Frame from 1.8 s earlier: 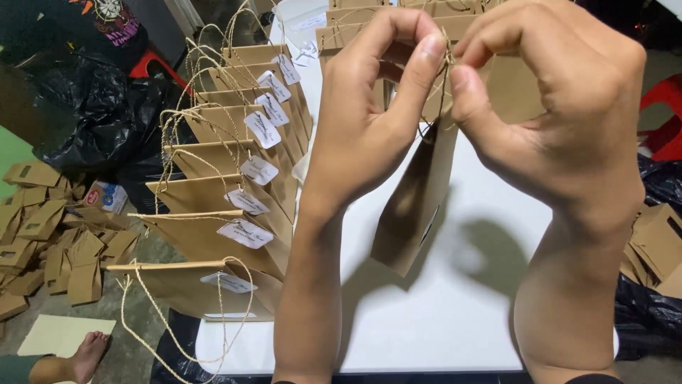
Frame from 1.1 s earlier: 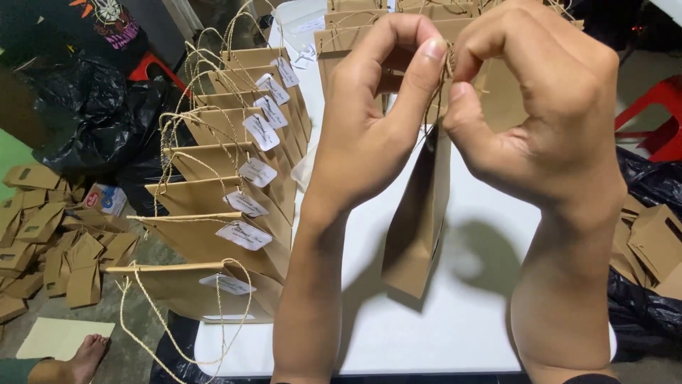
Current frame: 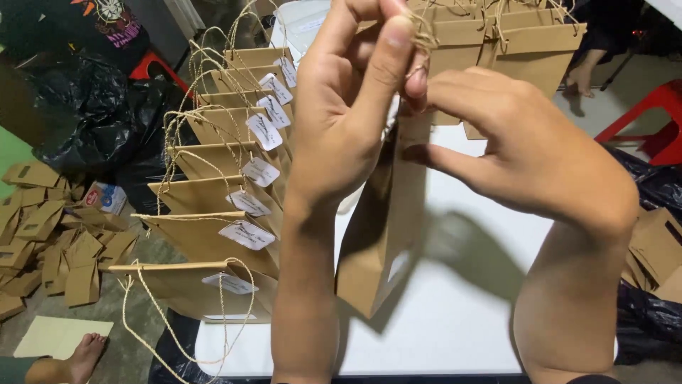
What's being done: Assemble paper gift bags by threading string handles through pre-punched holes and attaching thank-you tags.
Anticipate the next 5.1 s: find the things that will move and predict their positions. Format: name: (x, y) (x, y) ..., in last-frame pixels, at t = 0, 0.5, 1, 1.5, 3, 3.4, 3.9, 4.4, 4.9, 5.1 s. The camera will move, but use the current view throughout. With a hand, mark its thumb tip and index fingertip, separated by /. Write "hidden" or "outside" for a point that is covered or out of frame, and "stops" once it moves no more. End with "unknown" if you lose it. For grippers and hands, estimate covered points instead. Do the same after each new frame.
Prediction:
brown paper gift bag with window: (386, 219) (409, 169) (420, 184) (415, 179) (411, 186) (425, 189) (471, 184) (469, 193) (476, 182) (476, 182)
twine string handle: (422, 37) (407, 53) (413, 128) (425, 117) (438, 105) (454, 94) (449, 92) (446, 94) (452, 98) (453, 86)
left hand: (401, 32)/(409, 27) (402, 38)/(398, 34) (376, 69)/(380, 50) (420, 115)/(427, 111) (431, 108)/(437, 114) (447, 96)/(441, 119) (422, 72)/(420, 104) (426, 76)/(408, 115) (428, 89)/(421, 121) (409, 70)/(405, 105)
right hand: (415, 153)/(415, 112) (434, 127)/(445, 129) (447, 126)/(436, 139) (441, 118)/(437, 123) (434, 121)/(459, 133) (433, 118)/(475, 141) (462, 120)/(482, 131) (430, 141)/(432, 103) (460, 86)/(460, 83) (471, 79)/(469, 75)

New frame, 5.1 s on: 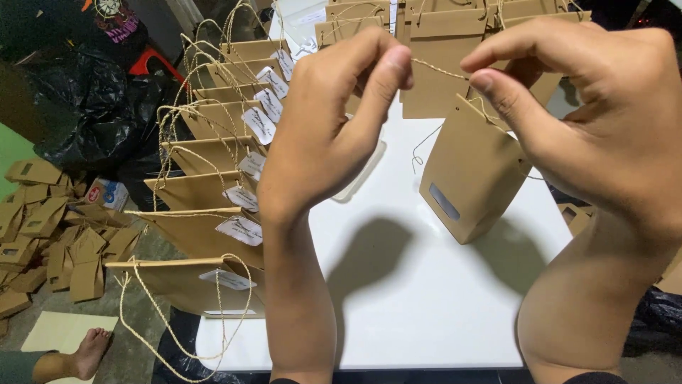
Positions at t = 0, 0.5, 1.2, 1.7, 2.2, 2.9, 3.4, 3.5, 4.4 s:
twine string handle: (453, 74) (445, 110) (453, 128) (463, 139) (466, 128) (470, 127) (485, 124) (487, 126) (464, 129)
white thank-you tag: hidden hidden hidden hidden hidden hidden (401, 35) (418, 39) (435, 62)
left hand: (406, 57)/(403, 94) (446, 75)/(434, 110) (453, 92)/(392, 147) (460, 97)/(436, 157) (365, 118)/(349, 132) (333, 137)/(336, 139) (405, 41)/(407, 27) (421, 40)/(424, 21) (444, 64)/(451, 60)
right hand: (472, 67)/(469, 63) (432, 93)/(441, 68) (443, 80)/(449, 76) (443, 92)/(446, 95) (467, 64)/(476, 65) (456, 68)/(468, 80) (491, 42)/(482, 52) (488, 43)/(481, 53) (465, 43)/(465, 64)

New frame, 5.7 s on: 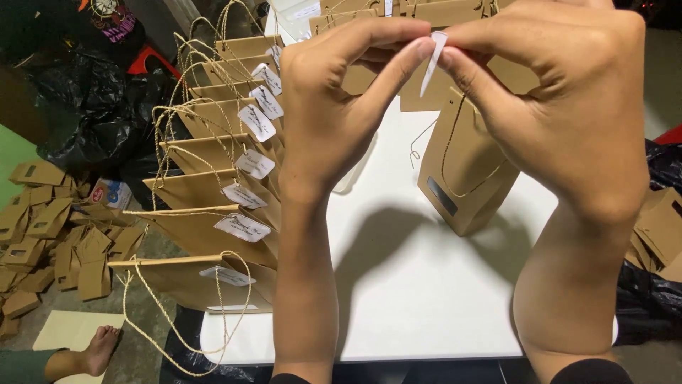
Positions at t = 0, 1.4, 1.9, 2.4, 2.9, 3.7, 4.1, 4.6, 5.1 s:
twine string handle: (454, 123) (496, 62) (486, 117) (481, 134) (474, 139) (487, 62) (481, 64) (480, 15) (480, 56)
white thank-you tag: (433, 62) (468, 92) (455, 89) (454, 82) (457, 73) (454, 67) (466, 53) (474, 21) (486, 53)
left hand: (429, 44)/(429, 37) (444, 52)/(444, 51) (443, 50)/(444, 44) (441, 47)/(437, 48) (439, 46)/(434, 42) (430, 35)/(422, 41) (427, 34)/(419, 37) (425, 40)/(425, 37) (413, 32)/(407, 28)
right hand: (430, 40)/(437, 51) (457, 60)/(458, 39) (481, 42)/(459, 35) (484, 55)/(454, 53) (458, 60)/(450, 34) (477, 69)/(438, 47) (440, 52)/(439, 33) (462, 32)/(445, 13) (521, 18)/outside

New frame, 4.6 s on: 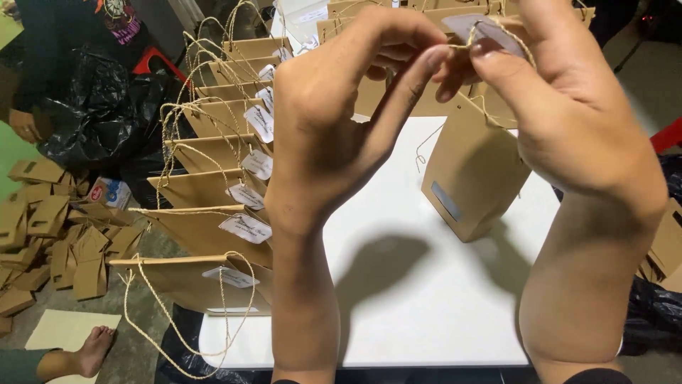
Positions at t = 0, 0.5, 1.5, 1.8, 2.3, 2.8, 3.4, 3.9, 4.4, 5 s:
twine string handle: (492, 30) (491, 69) (471, 51) (464, 57) (492, 163) (497, 156) (488, 138) (481, 136) (489, 142) (490, 147)
white thank-you tag: (485, 34) (496, 65) (469, 139) (458, 167) (460, 220) (458, 214) (464, 214) (503, 210) (514, 199) (528, 186)
left hand: (440, 52)/(440, 50) (428, 45)/(423, 40) (391, 20)/(386, 14) (387, 21)/(379, 14) (479, 100)/(473, 93) (493, 85)/(491, 72) (469, 129)/(447, 124) (462, 119)/(450, 126) (464, 118)/(454, 126) (442, 117)/(453, 128)
right hand: (473, 45)/(457, 26) (531, 33)/outside (478, 115)/(460, 126) (483, 141)/(455, 154) (506, 88)/(492, 48) (531, 85)/(530, 78) (505, 112)/(507, 125) (502, 106)/(500, 119) (495, 105)/(491, 114) (476, 107)/(488, 103)

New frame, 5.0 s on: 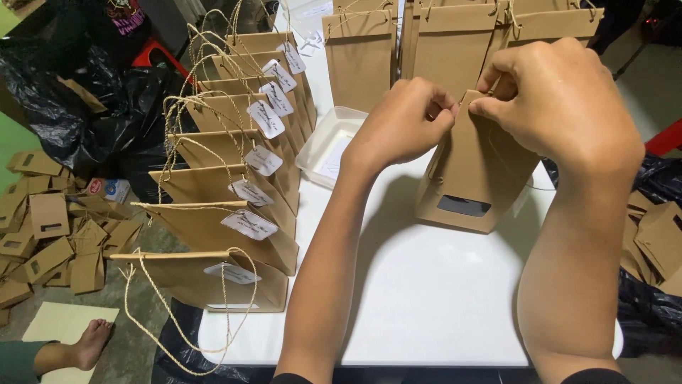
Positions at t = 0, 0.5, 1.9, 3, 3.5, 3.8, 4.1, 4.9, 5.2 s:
brown paper gift bag with window: (477, 164) (477, 166) (482, 162) (486, 162) (483, 162) (482, 163) (464, 169) (461, 187) (465, 190)
twine string handle: (492, 144) (494, 148) (467, 112) (461, 104) (441, 82) (437, 81) (420, 64) (427, 90) (427, 116)
white thank-you tag: (530, 183) (522, 210) (537, 186) (549, 158) (530, 147) (520, 147) (506, 165) (487, 185) (500, 197)
left hand: (445, 112)/(455, 125) (452, 114)/(457, 114) (451, 124)/(447, 134) (424, 117)/(415, 122) (392, 67)/(380, 78) (391, 59)/(381, 71) (410, 61)/(399, 74) (426, 61)/(411, 77) (423, 53)/(406, 73)
right hand: (479, 103)/(491, 99) (464, 115)/(488, 109) (494, 96)/(510, 99) (505, 92)/(521, 96) (494, 95)/(512, 101) (488, 95)/(508, 104) (454, 122)/(495, 108) (426, 109)/(409, 106) (415, 96)/(408, 93)

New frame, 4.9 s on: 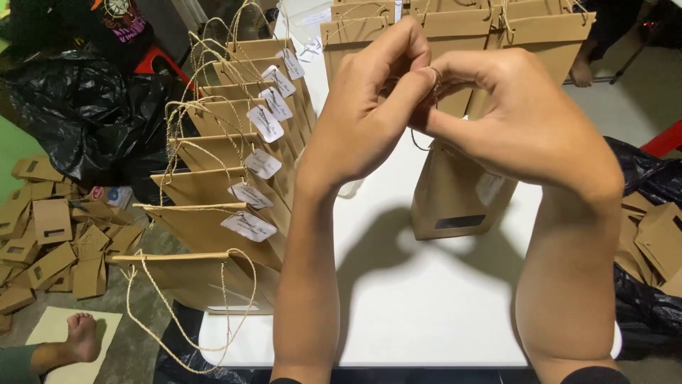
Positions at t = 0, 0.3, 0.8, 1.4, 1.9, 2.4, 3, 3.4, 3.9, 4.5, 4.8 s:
brown paper gift bag with window: (464, 190) (467, 193) (445, 202) (429, 216) (471, 204) (433, 227) (446, 226) (447, 224) (453, 225) stops
twine string handle: (428, 96) (429, 121) (435, 59) (454, 67) (443, 74) (434, 71) (444, 60) (447, 62) (432, 60) (437, 58) (510, 88)
white thank-you tag: (489, 188) (501, 200) (512, 186) (490, 210) (538, 196) (498, 184) (507, 177) stops
left hand: (428, 68)/(414, 84) (424, 61)/(409, 80) (425, 57)/(409, 71) (425, 59)/(412, 70) (431, 63)/(417, 72) (420, 52)/(408, 66) (428, 58)/(413, 72) (437, 64)/(418, 73) (427, 56)/(408, 68) (422, 55)/(432, 58) (441, 74)/(458, 24)
right hand: (428, 114)/(411, 111) (416, 102)/(410, 99) (435, 66)/(433, 85) (453, 71)/(448, 88) (437, 68)/(443, 83) (438, 50)/(425, 42) (450, 44)/(450, 56) (462, 63)/(433, 52) (432, 56)/(436, 60) (449, 49)/(459, 69) (455, 42)/(469, 63)

